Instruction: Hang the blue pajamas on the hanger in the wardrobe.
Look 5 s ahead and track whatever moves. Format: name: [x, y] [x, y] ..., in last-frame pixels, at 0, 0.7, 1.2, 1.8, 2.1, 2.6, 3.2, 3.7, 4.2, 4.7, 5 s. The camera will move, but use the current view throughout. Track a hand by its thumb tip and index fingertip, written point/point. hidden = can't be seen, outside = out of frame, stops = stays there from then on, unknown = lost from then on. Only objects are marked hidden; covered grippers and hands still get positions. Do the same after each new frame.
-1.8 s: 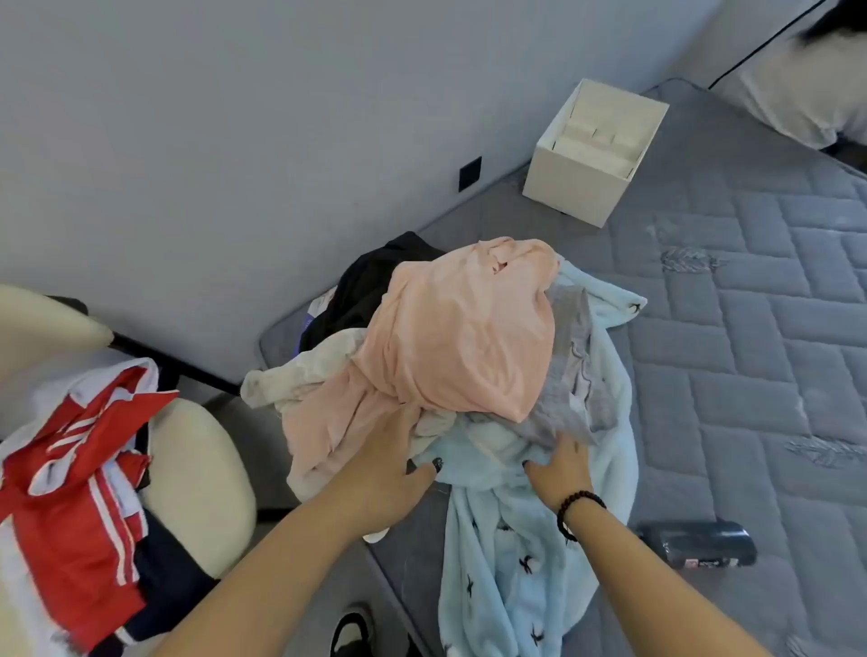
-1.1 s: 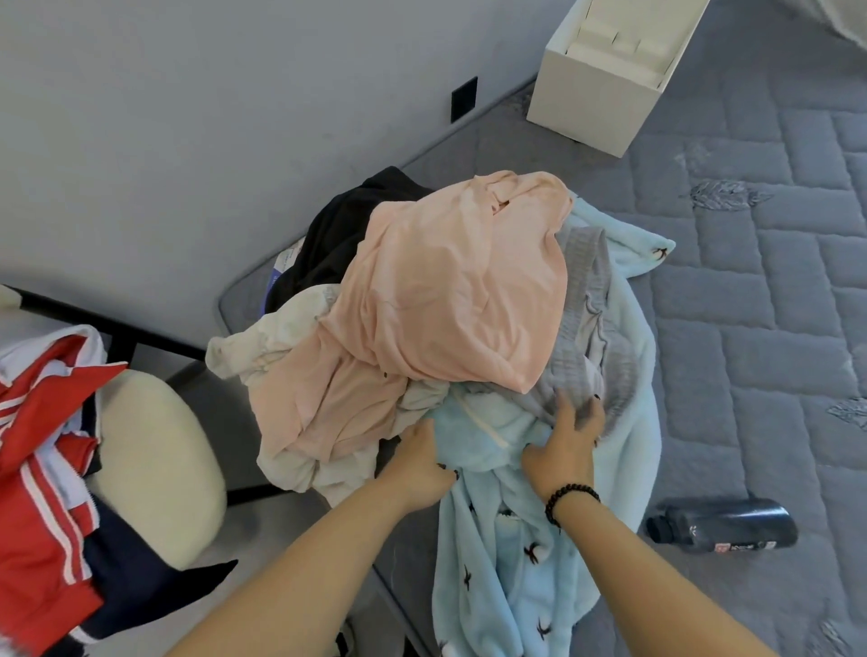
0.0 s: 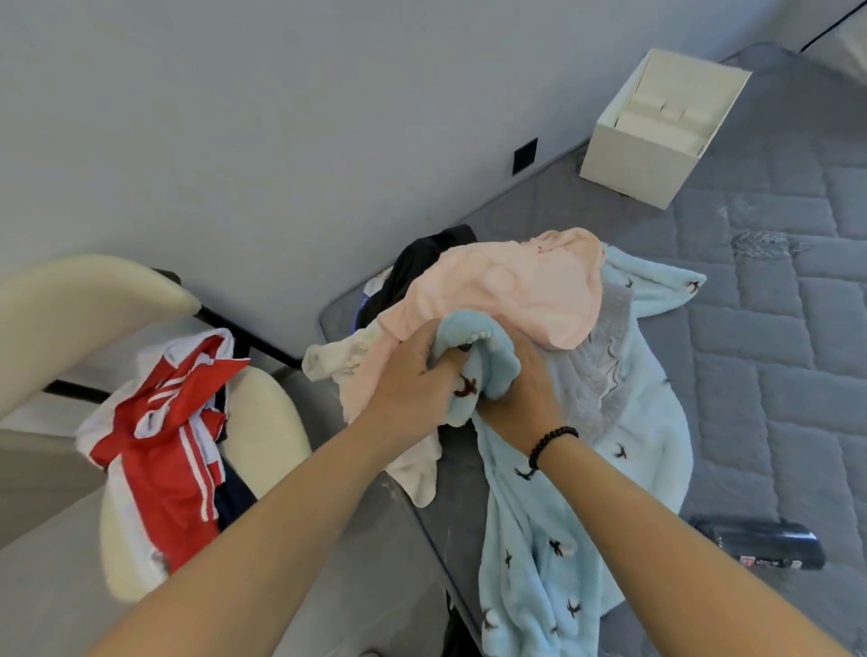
light blue fleece pajama top: [549, 494] [339, 368] hidden hidden hidden hidden hidden hidden hidden hidden hidden
left hand: [456, 346]/[476, 329] [372, 383]/[314, 297] outside unknown
right hand: [468, 381]/[479, 348] [376, 92]/[418, 114] unknown

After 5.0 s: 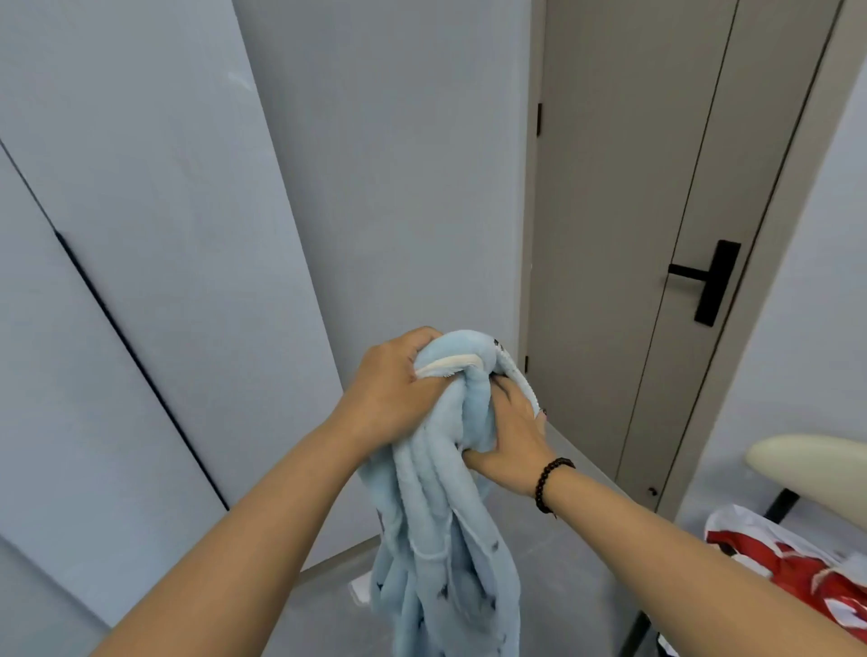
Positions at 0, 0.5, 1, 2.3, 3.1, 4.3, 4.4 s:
light blue fleece pajama top: [440, 508] [376, 502] [428, 485] [268, 527] [156, 464] hidden hidden
left hand: [458, 366]/[459, 357] [333, 364]/[321, 359] [288, 351]/[265, 353] [96, 477]/[76, 442] [155, 399]/[141, 378] unknown
right hand: [446, 442]/[462, 373] [483, 422]/[475, 425] [490, 307]/[505, 297] [373, 365]/[361, 350] [176, 401]/[167, 388] unknown

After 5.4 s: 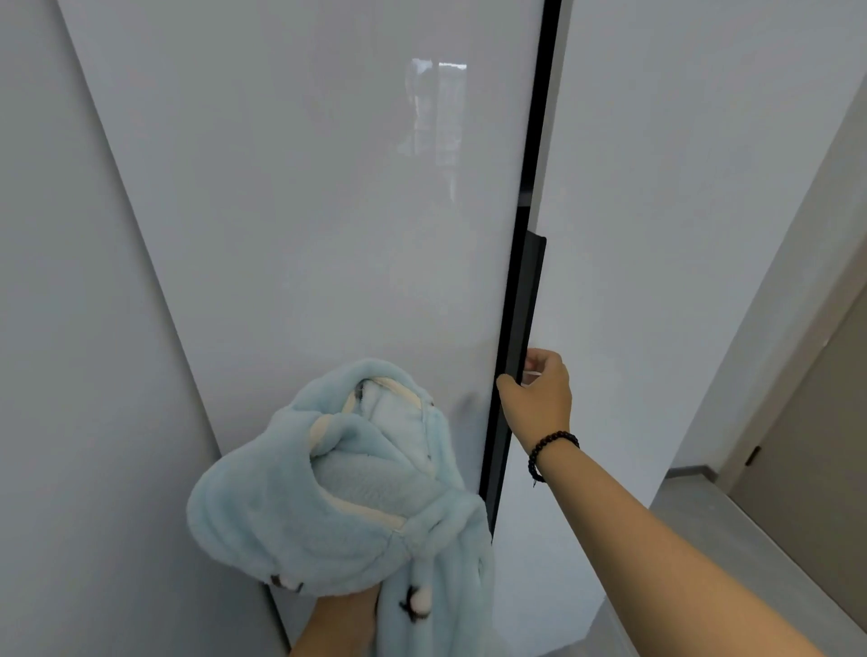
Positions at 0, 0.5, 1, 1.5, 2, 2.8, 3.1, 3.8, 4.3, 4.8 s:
light blue fleece pajama top: hidden hidden hidden outside outside outside [777, 550] [619, 491] [640, 534] outside
white wardrobe door with black handle: hidden hidden hidden [739, 385] [792, 384] [820, 396] stops
plain white wardrobe door: [332, 298] [332, 298] [332, 298] [332, 298] [332, 298] [332, 298] [332, 298] [338, 301] [355, 336] [373, 439]

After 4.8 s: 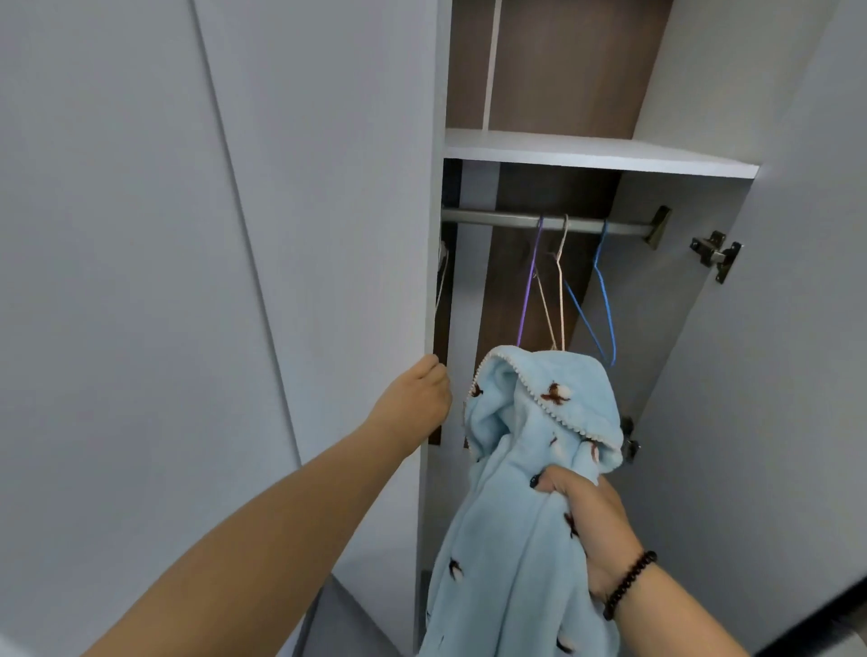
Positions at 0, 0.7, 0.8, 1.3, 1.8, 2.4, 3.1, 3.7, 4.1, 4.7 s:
light blue fleece pajama top: [528, 501] [387, 624] [356, 648] outside outside outside [659, 579] [595, 489] [571, 441] [522, 374]
plain white wardrobe door: [345, 312] [282, 327] [275, 331] [245, 330] [220, 328] [270, 387] stops
left hand: [416, 407]/[427, 391] [249, 490]/[270, 482] [227, 489]/[240, 488] [165, 462]/[193, 480] [115, 466]/[145, 474] [471, 552]/[472, 516] [676, 431]/[674, 448] [607, 401]/[605, 385] [513, 313]/[505, 317] [501, 316]/[493, 296]
right hand: [533, 490]/[535, 474] [397, 609]/[403, 585] [369, 629]/[379, 602] outside/[320, 651] outside/[317, 653] [416, 599]/[467, 542] [692, 572]/[768, 505] [616, 438]/[636, 467] [685, 405]/[697, 437] [633, 357]/[626, 363]

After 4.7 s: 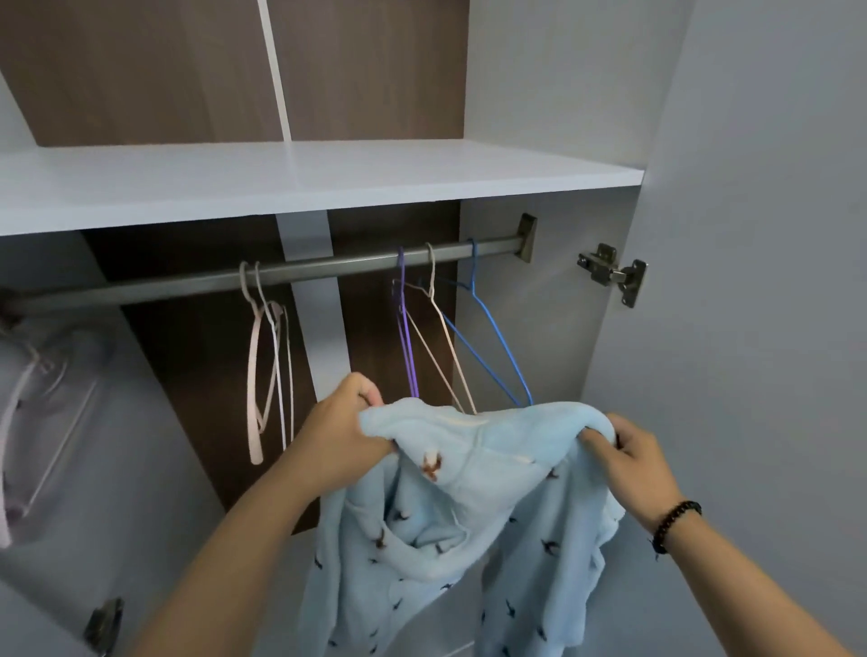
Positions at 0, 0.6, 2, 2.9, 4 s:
light blue fleece pajama top: [461, 515] [408, 441] [378, 504] outside outside
blue hanger: [481, 336] [481, 334] [533, 399] [528, 645] [512, 595]
left hand: [403, 436]/[383, 409] [395, 351]/[396, 345] [347, 398]/[346, 390] [217, 590]/[218, 574] [478, 592]/[475, 557]
right hand: [580, 430]/[575, 441] [509, 369]/[501, 368] [511, 320]/[506, 343] [532, 642]/outside [534, 569]/[531, 589]

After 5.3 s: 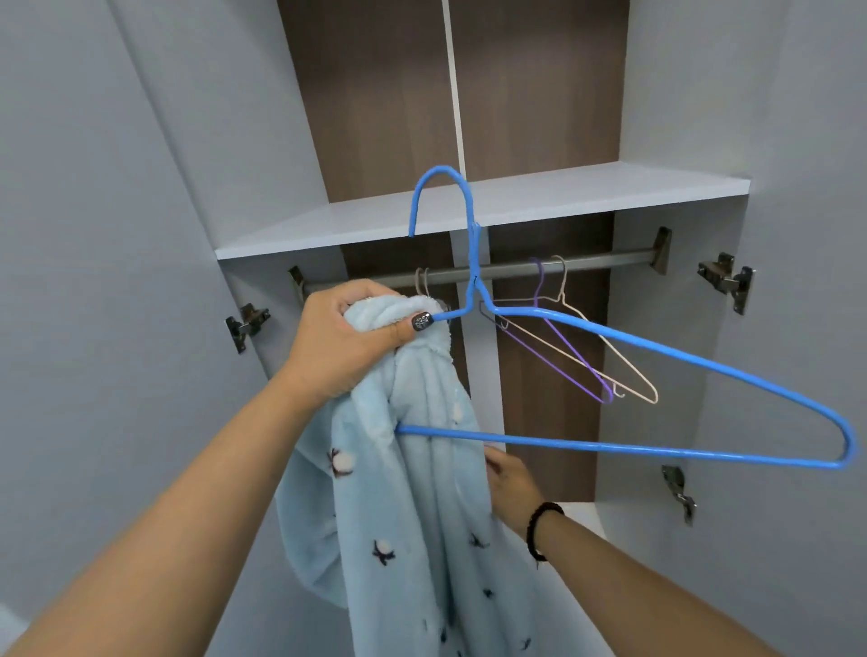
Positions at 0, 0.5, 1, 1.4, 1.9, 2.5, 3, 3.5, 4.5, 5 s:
light blue fleece pajama top: [400, 494] [352, 516] [419, 536] [431, 530] [448, 556] [430, 543] [415, 555] [501, 550] [671, 481] [653, 429]
blue hanger: [494, 373] [431, 395] [395, 454] [394, 455] [445, 481] [440, 459] [453, 493] [549, 524] [718, 499] [690, 435]
purple hanger: [549, 339] [549, 339] [549, 339] [549, 339] [549, 339] [549, 339] [549, 339] [549, 339] [532, 325] [505, 331]
cream wire hanger: [580, 341] [580, 341] [580, 341] [580, 341] [580, 341] [580, 341] [580, 341] [580, 341] [562, 324] [518, 327]
left hand: [423, 319]/[408, 309] [361, 347]/[355, 339] [332, 417]/[322, 402] [339, 440]/[317, 429] [401, 462]/[371, 466] [377, 454]/[345, 438] [413, 447]/[395, 440] [515, 548]/[497, 515] [627, 380]/[636, 358] [576, 363]/[565, 360]
right hand: [474, 459]/[451, 465] [433, 526]/[436, 539] [592, 447]/[586, 442] [644, 417]/[639, 422] [497, 414]/[486, 411] [535, 450]/[539, 415] [487, 471]/[502, 474] [585, 519]/[591, 544] [738, 512]/[734, 490] [704, 448]/[703, 440]

